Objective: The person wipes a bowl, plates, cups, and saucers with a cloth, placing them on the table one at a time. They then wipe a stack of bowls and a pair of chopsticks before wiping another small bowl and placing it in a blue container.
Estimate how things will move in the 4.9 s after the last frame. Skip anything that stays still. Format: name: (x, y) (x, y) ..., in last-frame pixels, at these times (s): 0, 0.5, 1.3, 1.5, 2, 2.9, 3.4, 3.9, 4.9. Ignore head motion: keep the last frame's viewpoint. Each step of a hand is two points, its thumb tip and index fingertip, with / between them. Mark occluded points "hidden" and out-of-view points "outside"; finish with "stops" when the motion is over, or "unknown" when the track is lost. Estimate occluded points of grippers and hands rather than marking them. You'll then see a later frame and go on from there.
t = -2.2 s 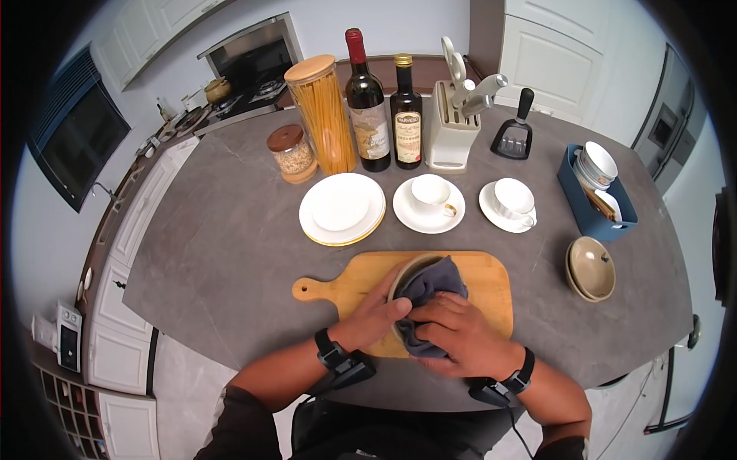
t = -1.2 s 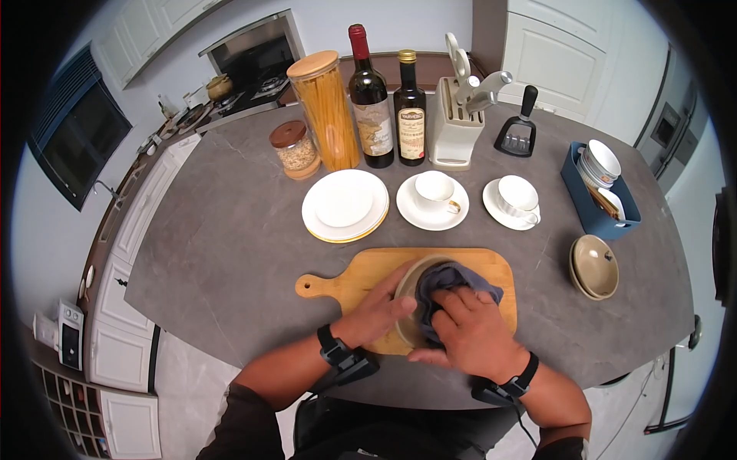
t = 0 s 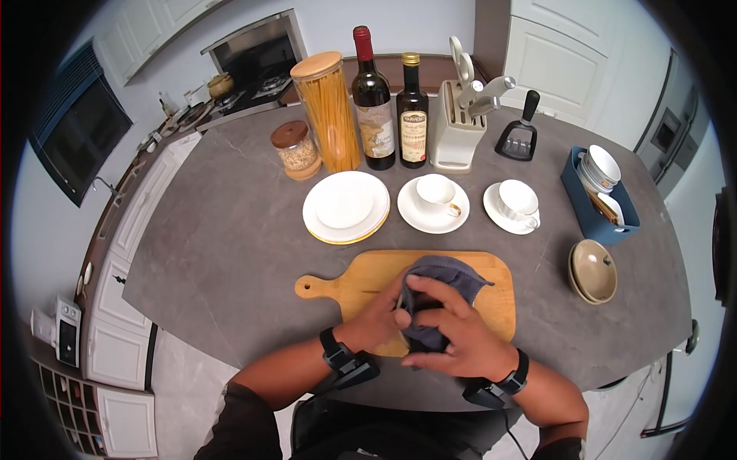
tan ceramic bowl: (438, 304) (427, 299) (426, 320) (428, 318) (421, 290) (431, 298) (432, 315) (432, 318) (430, 297)
dark blue-grey cloth: (440, 294) (432, 295) (442, 273) (453, 274) (459, 268) (475, 282) (464, 285) (452, 266) (413, 250)
left hand: (401, 317)/(433, 268) (394, 284)/(429, 261) (411, 302)/(439, 271) (415, 303)/(435, 268) (413, 302)/(412, 249) (404, 271)/(425, 274) (417, 279)/(431, 289) (422, 284)/(431, 293) (411, 276)/(398, 279)
right hand: (408, 362)/(416, 323) (424, 361)/(418, 353) (438, 336)/(441, 327) (437, 332)/(439, 323) (447, 294)/(462, 261) (494, 292)/(471, 258) (482, 285)/(449, 273) (474, 278)/(438, 273) (444, 320)/(456, 266)

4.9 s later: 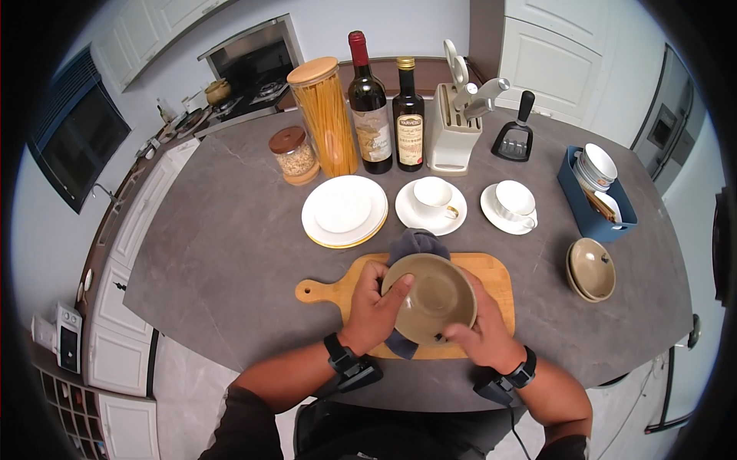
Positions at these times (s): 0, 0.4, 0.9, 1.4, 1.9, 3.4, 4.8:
tan ceramic bowl: (428, 299) (445, 285) (449, 287) (445, 292) (457, 281) (450, 294) (448, 295)
dark blue-grey cloth: (411, 253) (391, 277) (415, 259) (417, 265) (418, 280) (413, 270) (426, 268)
left hand: (409, 279)/(397, 281) (404, 279)/(385, 271) (425, 302)/(422, 278) (415, 294)/(400, 265) (426, 297)/(422, 268) (418, 296)/(409, 264) (416, 299)/(409, 264)
right hand: (443, 321)/(453, 267) (470, 293)/(467, 264) (467, 296)/(468, 261) (464, 302)/(470, 264) (478, 295)/(487, 260) (463, 299)/(470, 263) (470, 306)/(473, 265)

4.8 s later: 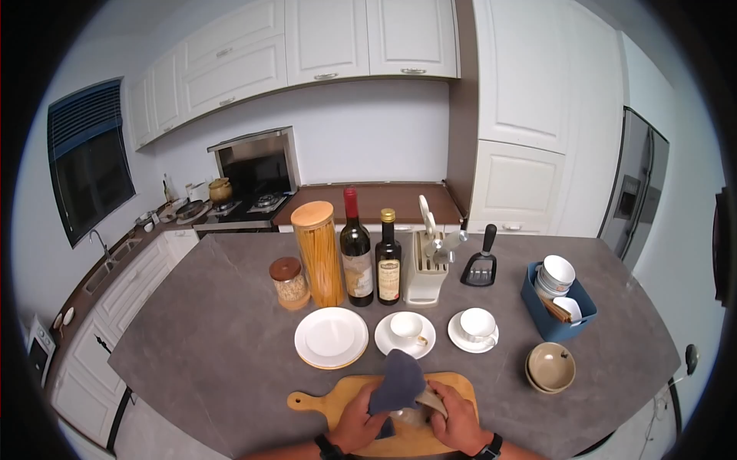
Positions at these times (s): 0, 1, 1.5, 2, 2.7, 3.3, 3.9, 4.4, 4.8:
tan ceramic bowl: (415, 405) (417, 397) (420, 399) (420, 399) (417, 399) (433, 387) (565, 349) (554, 361) (557, 359)
left hand: (390, 409)/(384, 383) (393, 406)/(389, 385) (393, 404)/(388, 383) (391, 404)/(386, 381) (390, 401)/(389, 383) (393, 403)/(394, 393) stops
right hand: (434, 412)/(433, 382) (432, 399)/(436, 374) (431, 402)/(435, 378) (429, 400)/(431, 376) (431, 401)/(437, 375) (450, 386)/(454, 371) (579, 347)/(576, 355) (570, 358)/(571, 365) (575, 356)/(583, 359)

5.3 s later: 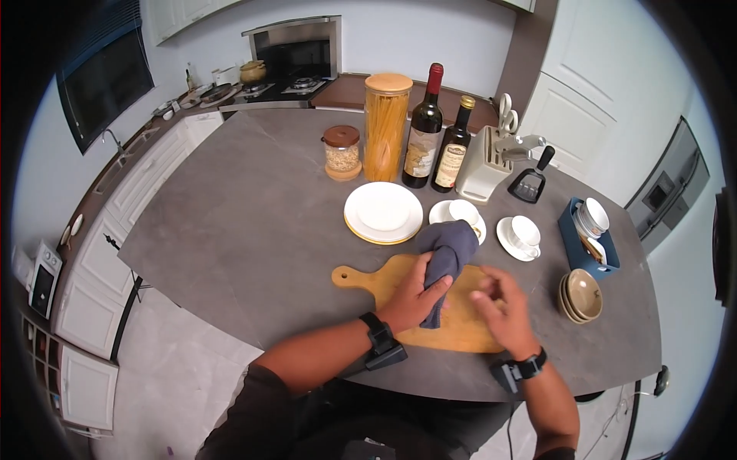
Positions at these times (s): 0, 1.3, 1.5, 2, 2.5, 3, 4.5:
dark blue-grey cloth: (446, 258) (458, 282) (464, 288) (462, 290) (457, 292) (454, 291) (471, 263)
small white plate: (383, 208) (383, 208) (383, 208) (383, 208) (383, 208) (384, 207) (444, 288)
left hand: (449, 280)/(444, 261) (441, 272)/(439, 265) (440, 269)/(439, 265) (441, 268)/(437, 266) (366, 216)/(361, 224) (367, 213)/(347, 226) (428, 281)/(436, 262)
right hand: (477, 293)/(485, 271) (475, 275)/(469, 261) (478, 277)/(471, 263) (477, 280)/(470, 265) (471, 280)/(464, 266) (468, 281)/(464, 267) (461, 286)/(468, 272)

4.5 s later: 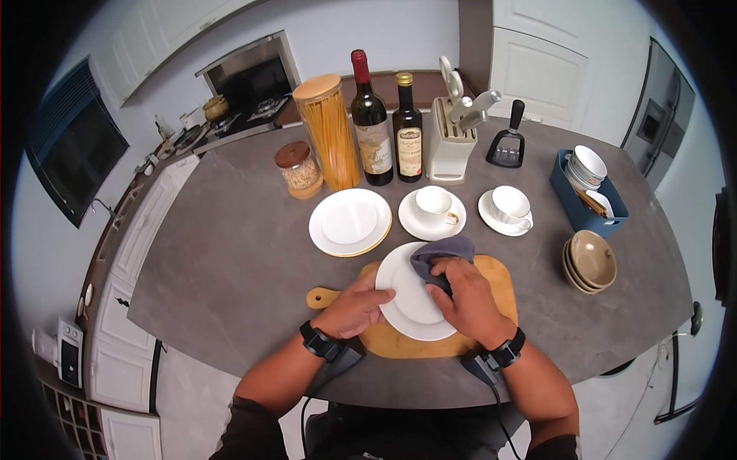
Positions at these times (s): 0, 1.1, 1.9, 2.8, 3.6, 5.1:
dark blue-grey cloth: (440, 260) (418, 295) (404, 261) (398, 263) (452, 263) (441, 274)
small white plate: (421, 291) (421, 293) (418, 300) (422, 297) (418, 271) (398, 260)
left hand: (395, 291)/(405, 266) (385, 300)/(408, 264) (382, 301)/(404, 277) (385, 298)/(405, 268) (384, 293)/(392, 256) (365, 257)/(381, 250)
right hand: (434, 289)/(439, 272) (421, 338)/(417, 326) (398, 288)/(395, 277) (395, 304)/(395, 289) (443, 258)/(451, 252) (428, 276)/(437, 263)

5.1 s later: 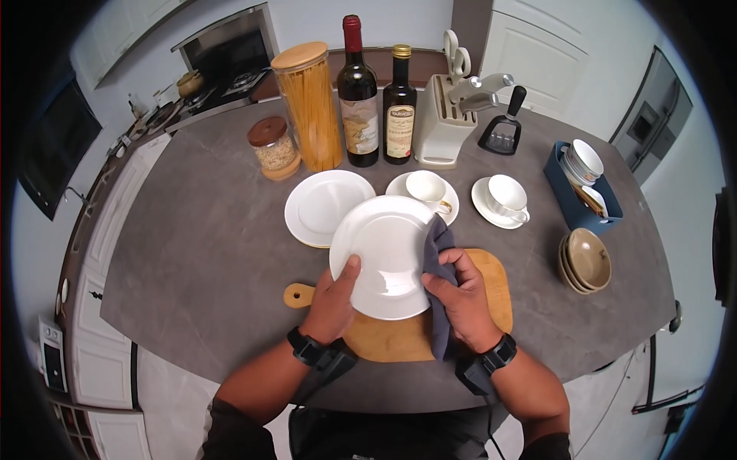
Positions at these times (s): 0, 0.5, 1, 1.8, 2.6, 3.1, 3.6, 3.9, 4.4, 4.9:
dark blue-grey cloth: (439, 276) (439, 274) (446, 275) (438, 275) (445, 277) (437, 276) (435, 276) (444, 276) (441, 278) (456, 287)
small white plate: (389, 258) (389, 258) (395, 271) (388, 262) (396, 278) (391, 260) (389, 257) (397, 274) (391, 263) (396, 259)
right hand: (424, 278)/(435, 263) (425, 279)/(435, 262) (430, 282)/(437, 266) (425, 284)/(435, 265) (434, 287)/(439, 270) (423, 283)/(432, 267) (419, 282)/(429, 267) (431, 287)/(437, 272) (426, 290)/(435, 271) (471, 263)/(462, 234)

